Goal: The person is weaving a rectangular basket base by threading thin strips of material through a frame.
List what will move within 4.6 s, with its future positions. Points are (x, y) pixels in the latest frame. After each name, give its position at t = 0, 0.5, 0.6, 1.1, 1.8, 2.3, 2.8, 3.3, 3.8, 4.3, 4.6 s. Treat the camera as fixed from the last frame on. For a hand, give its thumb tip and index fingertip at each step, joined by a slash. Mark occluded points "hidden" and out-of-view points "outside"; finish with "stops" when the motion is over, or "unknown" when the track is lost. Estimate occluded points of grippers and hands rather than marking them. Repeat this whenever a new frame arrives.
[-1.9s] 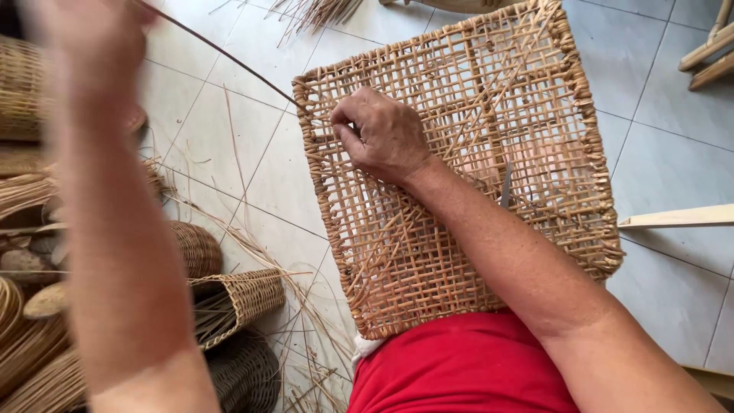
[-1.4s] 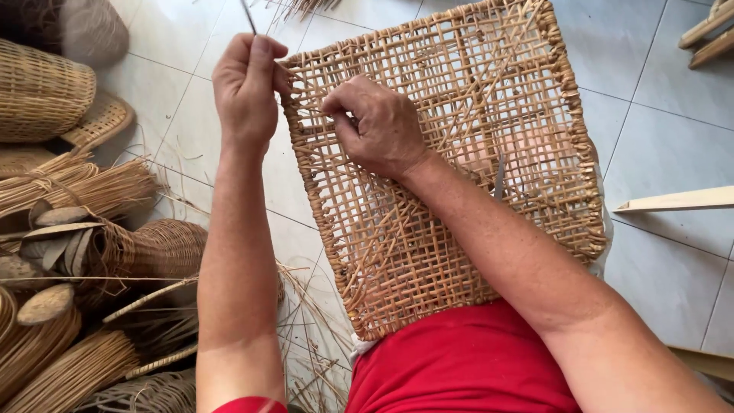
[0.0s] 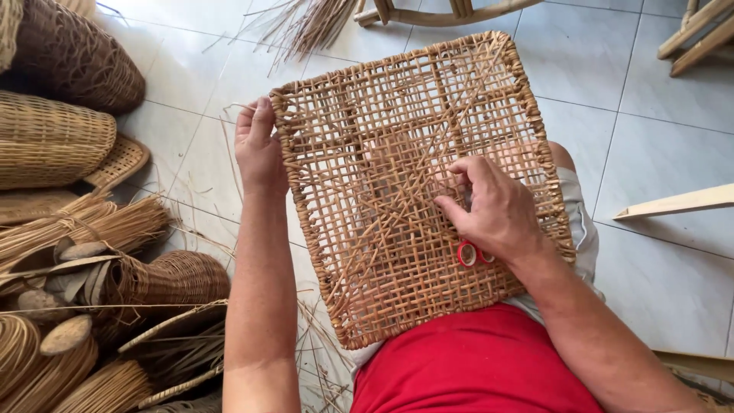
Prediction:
rectangular woven basket base: (422, 189) (421, 189) (420, 190) (418, 187) (468, 136) (474, 155) (467, 159) (461, 165) (421, 179) stops
long thin rattan strip: (229, 108) (172, 126) (172, 120) (212, 122) (164, 104) (138, 154) (188, 145) (147, 144) (175, 159) (150, 141) (167, 140)
red-handled scissors: (471, 241) (466, 200) (485, 195) (593, 170) (637, 147) (620, 171) (607, 167) (595, 162) (532, 156) (507, 150) (489, 146)
left hand: (256, 102)/(261, 103) (253, 110)/(263, 120) (253, 110)/(262, 121) (254, 112)/(269, 118) (213, 87)/(242, 76) (208, 123)/(231, 118) (229, 126)/(252, 115) (222, 119)/(250, 113) (233, 135)/(252, 138) (238, 122)/(256, 131) (241, 121)/(258, 126)
right hand: (443, 200)/(456, 172) (468, 207)/(451, 179) (478, 202)/(461, 174) (579, 118)/(564, 97) (658, 38)/(651, 32) (660, 77)/(652, 76) (633, 69)/(620, 69) (607, 62)/(603, 63) (504, 70)/(506, 77) (465, 106)/(476, 96) (395, 160)/(389, 150)

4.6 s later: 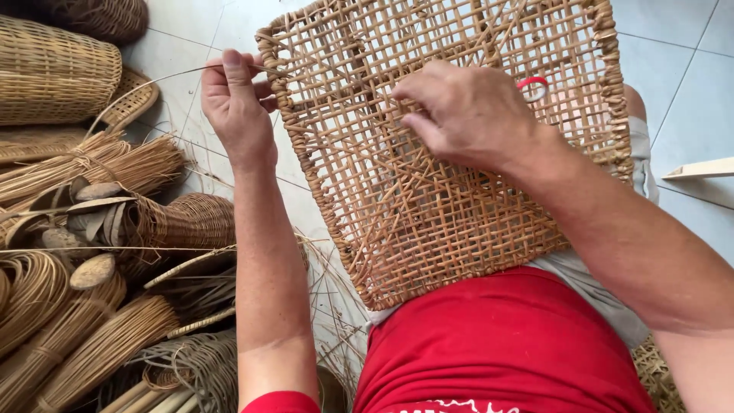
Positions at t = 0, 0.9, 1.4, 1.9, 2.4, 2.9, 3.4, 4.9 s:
rectangular woven basket base: (447, 128) (450, 135) (451, 131) (460, 134) (452, 137) (433, 140) (441, 141) (451, 141)
long thin rattan strip: (143, 85) (116, 114) (118, 121) (121, 120) (117, 138) (127, 110) (123, 75) (153, 139)
red-handled scissors: (528, 88) (459, 108) (458, 110) (459, 108) (456, 119) (451, 134) (405, 294) (350, 95)
left hand: (228, 60)/(250, 66) (237, 69)/(254, 75) (237, 68)/(256, 76) (245, 63)/(259, 75) (242, 62)/(259, 79) (229, 64)/(245, 67) (251, 57)/(256, 62) (263, 64)/(266, 62)
right hand: (411, 106)/(403, 94) (357, 119)/(344, 100) (360, 120)/(345, 101) (363, 123)/(345, 110) (363, 136)/(341, 113) (401, 80)/(375, 59) (419, 309)/(386, 289) (382, 71)/(362, 86)

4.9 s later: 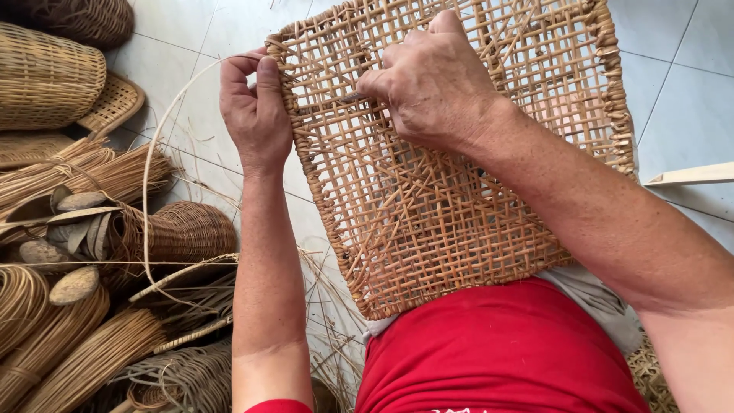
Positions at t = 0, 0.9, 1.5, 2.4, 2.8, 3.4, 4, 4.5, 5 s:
long thin rattan strip: (155, 138) (163, 133) (170, 144) (179, 142) (187, 148) (188, 152) (180, 156) (190, 154) (201, 160)
red-handled scissors: (353, 98) (391, 89) (383, 98) (397, 95) (387, 96) (358, 95) (346, 92) stops
right hand: (386, 74)/(365, 89) (396, 101)/(382, 101) (381, 130)/(362, 119) (386, 123)/(365, 116) (384, 126)/(363, 117) (373, 90)/(377, 100) (357, 82)/(375, 94) (366, 89)/(388, 102) (354, 77)/(370, 91)

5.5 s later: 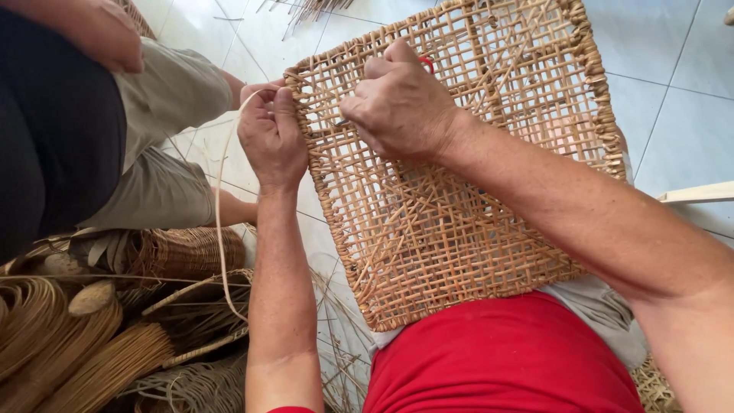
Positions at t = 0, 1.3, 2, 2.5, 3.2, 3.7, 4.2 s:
long thin rattan strip: (219, 178) (187, 158) (179, 132) (183, 114) (132, 146) (139, 63) (191, 42)
red-handled scissors: (384, 94) (376, 144) (371, 144) stops
left hand: (285, 90)/(291, 93) (329, 124)/(328, 122) (319, 124)/(324, 119) (267, 105)/(277, 99) (260, 94)/(271, 110) (236, 84)/(251, 88) (235, 77)/(251, 83)
right hand: (349, 104)/(378, 124) (381, 157)/(360, 136) (380, 159)/(359, 138) (389, 156)/(345, 122) (385, 166)/(337, 126) (381, 164)/(335, 128) (380, 165)/(333, 131)

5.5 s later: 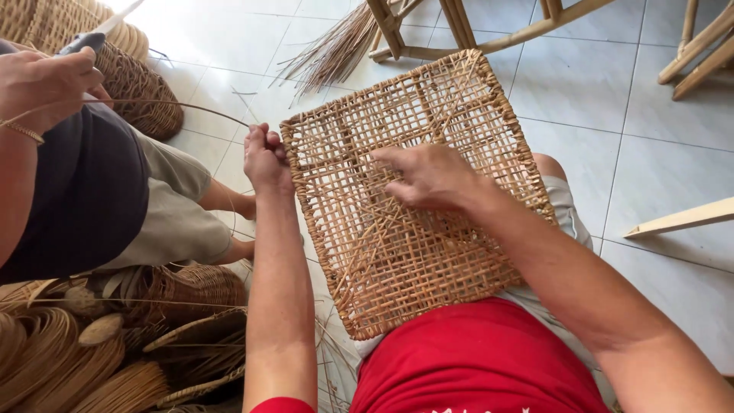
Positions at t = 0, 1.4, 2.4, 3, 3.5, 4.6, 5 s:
rectangular woven basket base: (415, 197) (419, 191) (421, 198) (423, 194) (425, 128) (461, 221) (405, 221)
long thin rattan strip: (183, 104) (214, 80) (236, 125) (184, 117) outside outside (417, 350)
red-handled scissors: hidden hidden hidden hidden hidden (604, 273) (538, 209)
left hand: (249, 127)/(259, 126) (314, 150)/(275, 110) (262, 126)/(270, 138) (259, 131)/(265, 142) (98, 211)/(124, 208) (536, 377)/(532, 370) (526, 297)/(509, 286)
right hand: (395, 178)/(375, 148) (490, 149)/(522, 109) (487, 151)/(517, 119) (510, 155)/(525, 134) (584, 132)/(609, 114) (585, 208)/(559, 190) (493, 170)/(479, 151)

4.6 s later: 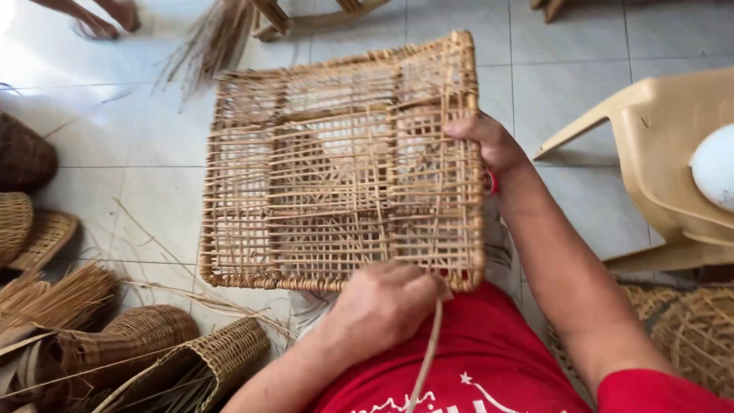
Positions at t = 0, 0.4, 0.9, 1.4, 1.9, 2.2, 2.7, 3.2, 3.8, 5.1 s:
rectangular woven basket base: (346, 172) (297, 189) (264, 199) (257, 200) (286, 199) (279, 198) (279, 211) (282, 226) (291, 225) (279, 214)
long thin rattan strip: (429, 350) (328, 303) (336, 294) (310, 248) (183, 287) (178, 149) (214, 75) (193, 46) (207, 87) (257, 57)
red-handled scissors: (491, 181) (423, 142) (439, 180) (459, 202) (477, 222) (487, 234) (472, 255) stops
left hand: (438, 288)/(434, 284) (411, 220)/(400, 217) (402, 198)/(394, 197) (391, 184)/(388, 188) (350, 155)/(354, 164) (340, 148)/(347, 160) (361, 140)/(361, 157) (311, 100)/(312, 118) (114, 43)/(133, 53) (286, 81)/(287, 94)
right hand: (458, 128)/(436, 119) (374, 119)/(358, 105) (389, 126)/(385, 120) (439, 234)/(422, 220) (431, 244)/(427, 234) (422, 240)/(416, 229) (414, 183)/(407, 155) (389, 170)/(386, 162) (402, 180)/(404, 179) (393, 173)/(395, 172)

